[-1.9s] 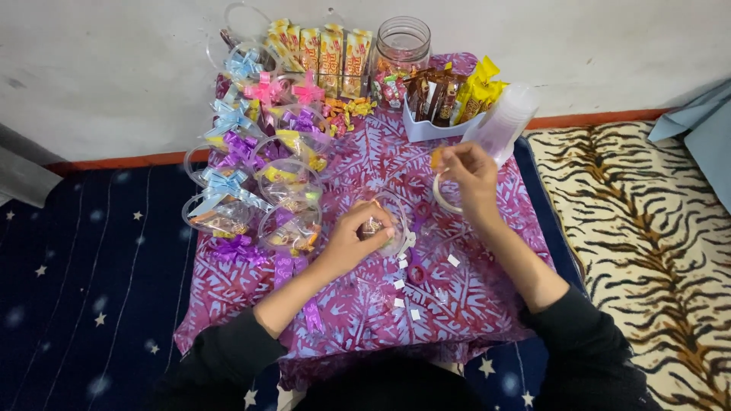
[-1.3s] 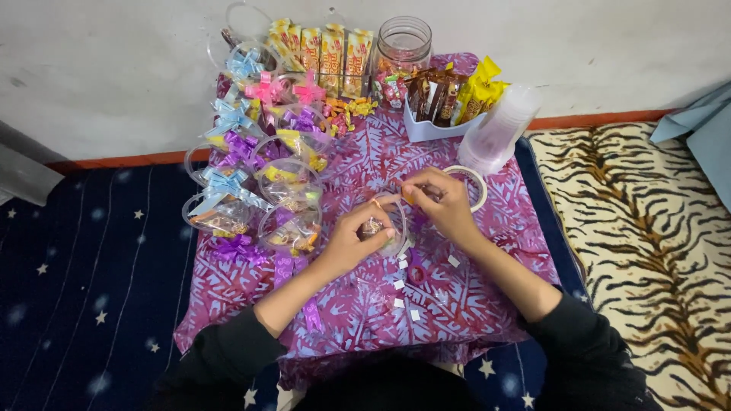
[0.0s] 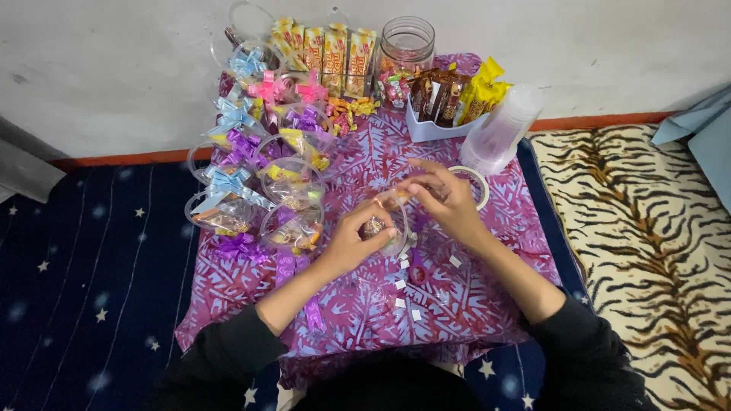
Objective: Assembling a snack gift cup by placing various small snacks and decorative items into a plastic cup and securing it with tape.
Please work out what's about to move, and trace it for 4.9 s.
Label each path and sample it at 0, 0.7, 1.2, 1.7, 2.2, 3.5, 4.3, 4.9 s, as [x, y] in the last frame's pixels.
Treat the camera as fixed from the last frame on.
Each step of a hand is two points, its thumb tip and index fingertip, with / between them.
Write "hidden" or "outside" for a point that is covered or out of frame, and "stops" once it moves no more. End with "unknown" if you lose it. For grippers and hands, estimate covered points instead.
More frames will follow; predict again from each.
purple-handled scissors: [416, 259] [417, 255] [444, 235] [425, 229] [428, 222] [413, 217] [413, 221] [414, 213]
right hand: [411, 186]/[409, 159] [435, 275]/[412, 225] [453, 267]/[460, 236] [427, 259]/[438, 221] [426, 247]/[443, 205] [408, 241]/[418, 212] [417, 247]/[423, 213] [414, 239]/[422, 211]

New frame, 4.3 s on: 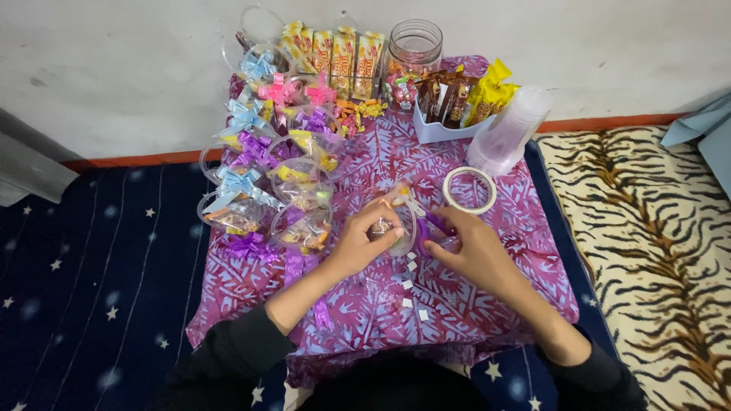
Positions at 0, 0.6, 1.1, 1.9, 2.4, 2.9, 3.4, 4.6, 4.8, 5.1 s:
small yellow tape roll: [408, 192] [410, 190] [410, 190] [411, 192] [412, 195] [413, 196] [416, 203] [423, 219] [422, 216] [417, 215]
purple-handled scissors: [424, 221] [426, 214] [427, 212] [427, 214] [439, 225] [444, 246] stops
left hand: [409, 232]/[403, 228] [404, 231]/[399, 229] [405, 232]/[399, 230] [408, 233]/[403, 228] [407, 231]/[403, 229] [407, 233]/[401, 231] [405, 233]/[401, 230] [404, 241]/[409, 202] stops
right hand: [426, 248]/[432, 214] [423, 240]/[431, 213] [422, 237]/[431, 211] [438, 232]/[432, 211] [450, 238]/[448, 228] [419, 201]/[409, 184] [411, 198]/[409, 198] [396, 234]/[401, 232] stops

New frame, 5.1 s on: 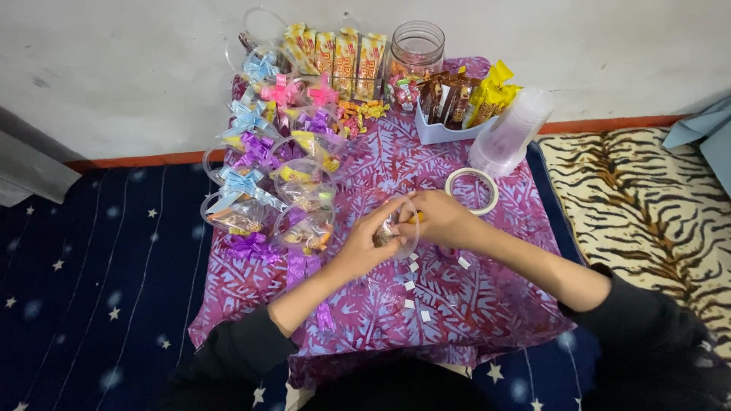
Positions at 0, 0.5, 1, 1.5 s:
left hand: [406, 243]/[409, 201] [395, 242]/[409, 193] [398, 228]/[410, 196] [396, 230]/[411, 198]
right hand: [397, 235]/[406, 232] [394, 233]/[411, 234] [405, 227]/[421, 222] [422, 232]/[427, 217]

